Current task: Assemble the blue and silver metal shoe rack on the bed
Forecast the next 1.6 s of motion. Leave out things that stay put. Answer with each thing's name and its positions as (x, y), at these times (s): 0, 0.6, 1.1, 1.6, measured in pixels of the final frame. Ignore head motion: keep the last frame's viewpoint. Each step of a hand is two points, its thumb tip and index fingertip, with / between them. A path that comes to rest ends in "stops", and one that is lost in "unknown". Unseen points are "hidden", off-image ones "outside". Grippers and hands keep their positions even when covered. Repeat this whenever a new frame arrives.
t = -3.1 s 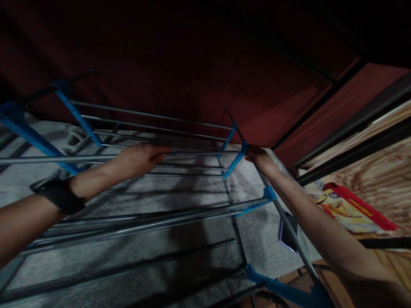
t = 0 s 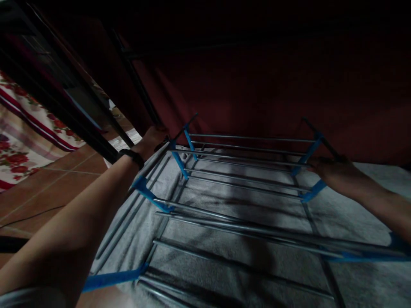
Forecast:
left hand: (173, 132)/(173, 133) (177, 148)/(178, 147) (179, 147)/(180, 148) (177, 153)/(179, 150)

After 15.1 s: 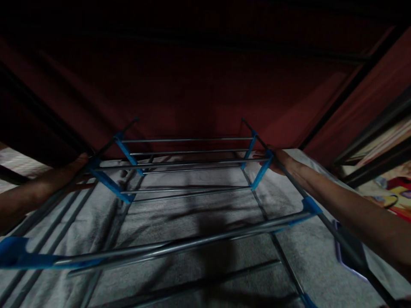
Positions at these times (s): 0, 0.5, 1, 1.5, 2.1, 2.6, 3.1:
silver metal rod: (191, 189) (191, 189) (191, 189) (190, 190) (184, 190) (180, 190) (181, 187)
left hand: (91, 153)/(100, 159) (97, 155)/(106, 161) (99, 163)/(95, 157) (192, 204)/(197, 199) (233, 191)/(235, 193) (240, 188)/(245, 187) (248, 183)/(251, 180)
right hand: (265, 146)/(257, 149) (265, 148)/(258, 148) (267, 148)/(263, 151) (264, 158)/(263, 156) stops

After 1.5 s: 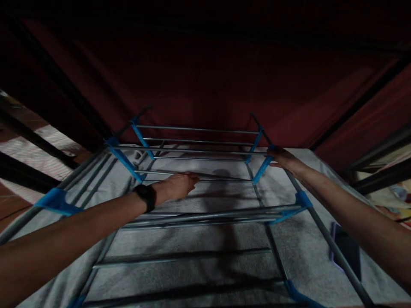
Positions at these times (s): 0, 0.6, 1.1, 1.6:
silver metal rod: (195, 176) (189, 177) (186, 176) (187, 173)
left hand: (195, 187)/(199, 184) (235, 182)/(236, 184) (241, 180)/(247, 180) (249, 176)/(254, 173)

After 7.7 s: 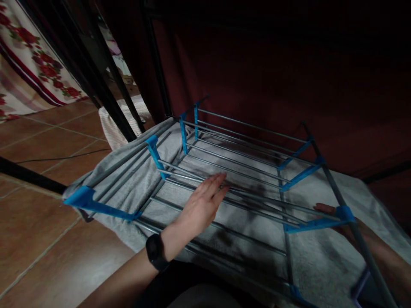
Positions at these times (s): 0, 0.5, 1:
left hand: (217, 197)/(231, 186) (191, 217)/(205, 203) (182, 237)/(193, 223)

